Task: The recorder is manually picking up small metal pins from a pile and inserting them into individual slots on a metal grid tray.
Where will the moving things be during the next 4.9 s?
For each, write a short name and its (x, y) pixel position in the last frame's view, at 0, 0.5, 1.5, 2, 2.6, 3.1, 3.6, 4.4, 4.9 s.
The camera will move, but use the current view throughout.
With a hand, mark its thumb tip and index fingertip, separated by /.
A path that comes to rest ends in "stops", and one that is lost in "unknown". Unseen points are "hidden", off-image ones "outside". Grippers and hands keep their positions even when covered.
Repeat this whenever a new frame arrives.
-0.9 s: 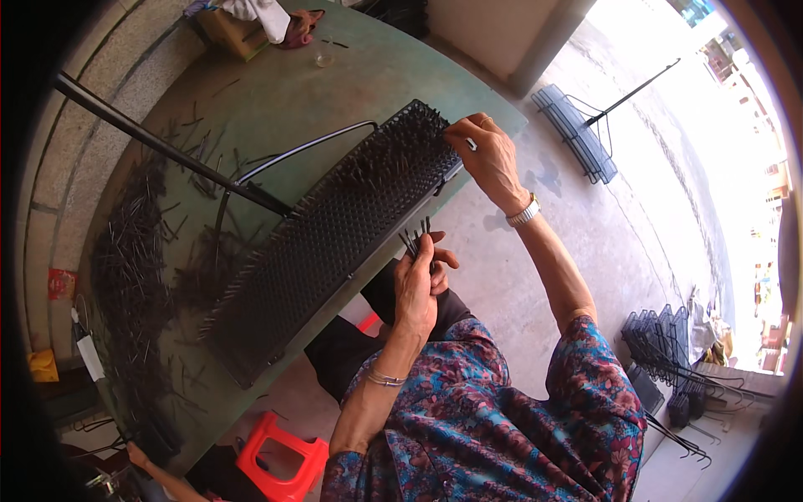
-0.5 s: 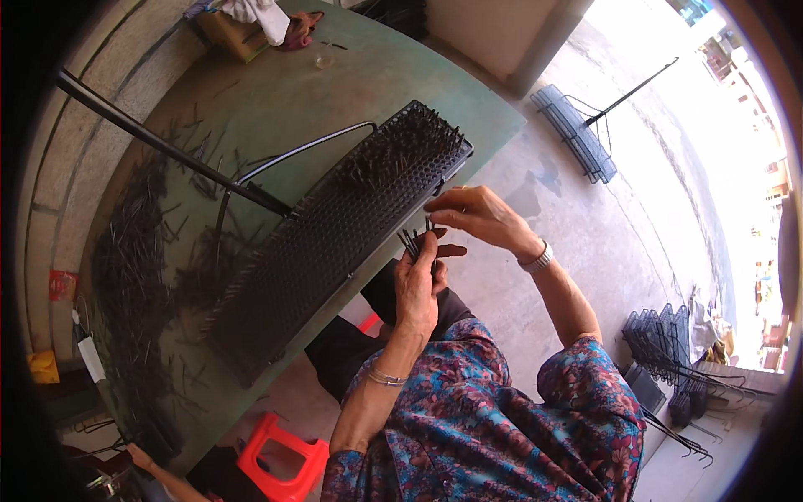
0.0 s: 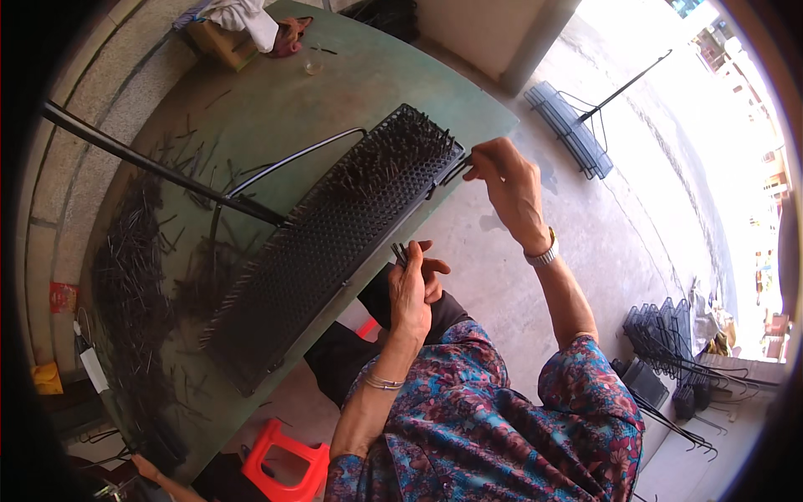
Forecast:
bunch of thin black metal pins: (401, 255) (413, 250) (423, 245) (422, 242) (427, 241) (425, 240) (436, 247) (438, 244) hidden
thin black metal pin: (454, 172) (455, 140) hidden hidden hidden hidden hidden hidden hidden
left hand: (412, 241)/(433, 243) (424, 245)/(441, 247) (434, 242)/(452, 240) (427, 243)/(452, 244) (431, 243)/(456, 247) (428, 245)/(451, 248) (442, 248)/(461, 248) (445, 247)/(454, 248) (428, 246)/(442, 251)
right hand: (476, 159)/(476, 158) (467, 137)/(467, 137) (440, 221)/(436, 216) (480, 129)/(483, 126) (468, 128)/(468, 126) (436, 200)/(439, 194) (441, 234)/(442, 236) (446, 228)/(448, 228) (460, 134)/(460, 132)

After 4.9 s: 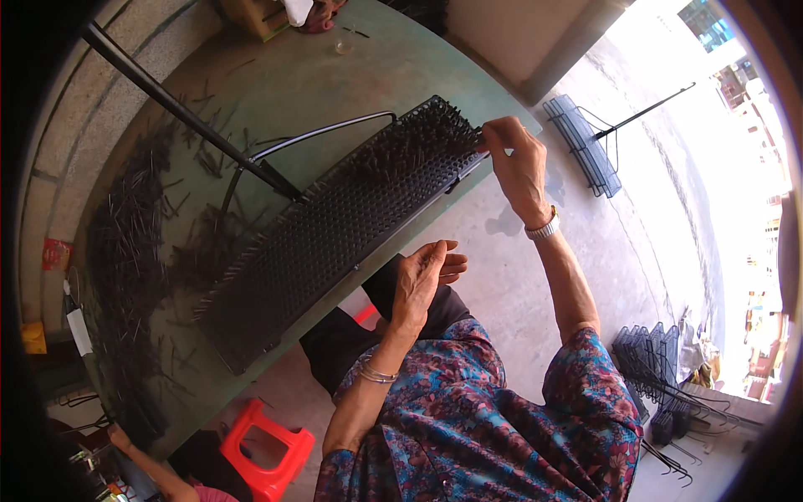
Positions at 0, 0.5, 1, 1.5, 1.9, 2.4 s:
right hand: (490, 133)/(490, 131) (478, 129)/(481, 127) (476, 131)/(478, 129) (463, 143)/(461, 137) (464, 130)/(466, 128) (470, 134)/(474, 132)

